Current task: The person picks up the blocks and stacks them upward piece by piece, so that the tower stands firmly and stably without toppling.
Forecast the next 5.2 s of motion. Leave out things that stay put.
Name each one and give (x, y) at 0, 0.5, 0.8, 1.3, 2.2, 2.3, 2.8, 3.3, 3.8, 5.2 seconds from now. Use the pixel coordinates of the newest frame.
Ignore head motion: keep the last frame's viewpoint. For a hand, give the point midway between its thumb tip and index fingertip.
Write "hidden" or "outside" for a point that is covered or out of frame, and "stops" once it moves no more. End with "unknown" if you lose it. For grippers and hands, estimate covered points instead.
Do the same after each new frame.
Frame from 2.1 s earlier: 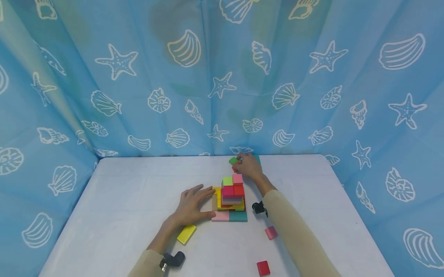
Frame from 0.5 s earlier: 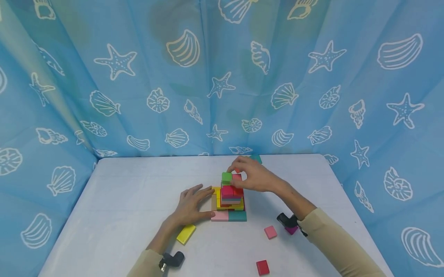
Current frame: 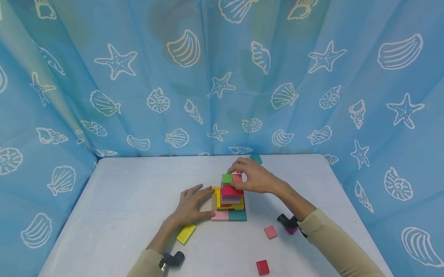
pink square block: (271, 232) (271, 232) (271, 232) (271, 232) (256, 195) (255, 188) (243, 191) (242, 189) (239, 188) (238, 188)
right hand: (233, 178) (250, 173) (264, 200) (269, 225) (259, 196) (258, 190) (248, 188) (246, 186) stops

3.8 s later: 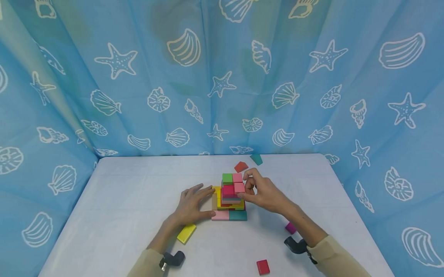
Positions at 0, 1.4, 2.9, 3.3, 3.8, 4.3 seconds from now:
red square block: (263, 267) (263, 267) (255, 263) (240, 226) (231, 190) (229, 188)
right hand: (244, 186) (244, 187) (257, 254) (246, 221) (238, 190) (237, 188)

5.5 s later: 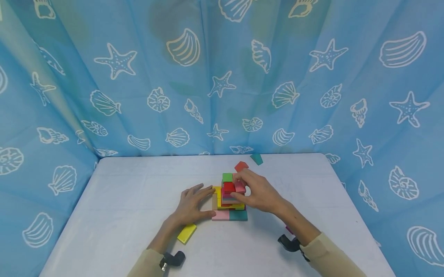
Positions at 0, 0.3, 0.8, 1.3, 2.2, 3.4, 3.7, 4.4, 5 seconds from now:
magenta rectangular block: (289, 229) (289, 229) (289, 229) (289, 229) (293, 223) (236, 172) (233, 175) stops
right hand: (237, 189) (239, 189) (242, 182) (257, 176) (296, 216) (245, 174) (241, 175) (242, 176) (245, 173)

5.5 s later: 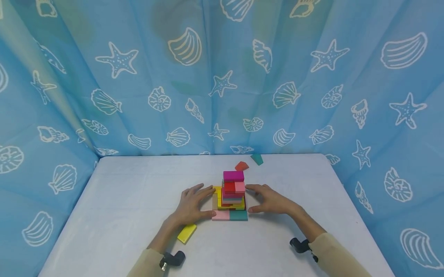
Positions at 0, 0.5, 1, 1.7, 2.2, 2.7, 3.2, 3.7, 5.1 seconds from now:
yellow rectangular block: (187, 233) (187, 233) (187, 233) (189, 236) (187, 238) (200, 235) (209, 207) (225, 189) (232, 186)

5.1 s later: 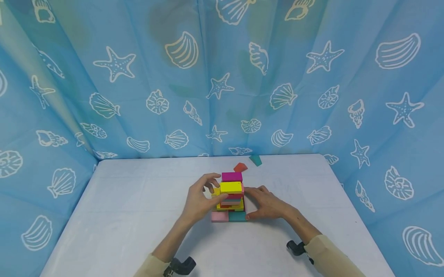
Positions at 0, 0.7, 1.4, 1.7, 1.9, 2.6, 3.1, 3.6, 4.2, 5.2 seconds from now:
orange pentagon block: (240, 167) (240, 167) (240, 167) (240, 167) (240, 167) (240, 167) (240, 167) (240, 167) (241, 168) (232, 173)
left hand: (228, 183) (232, 182) (231, 182) (223, 182) (217, 188) (218, 201) stops

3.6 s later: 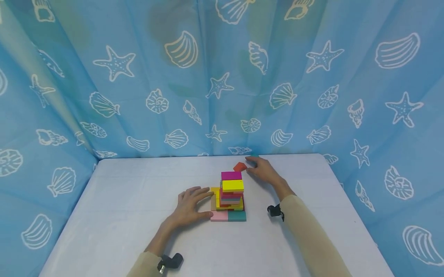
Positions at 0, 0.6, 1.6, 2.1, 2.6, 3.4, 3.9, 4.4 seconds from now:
orange pentagon block: (240, 166) (240, 168) (232, 172) stops
right hand: (249, 164) (246, 168) (239, 172) (237, 173) (239, 169) (258, 159) (260, 160) (258, 157)

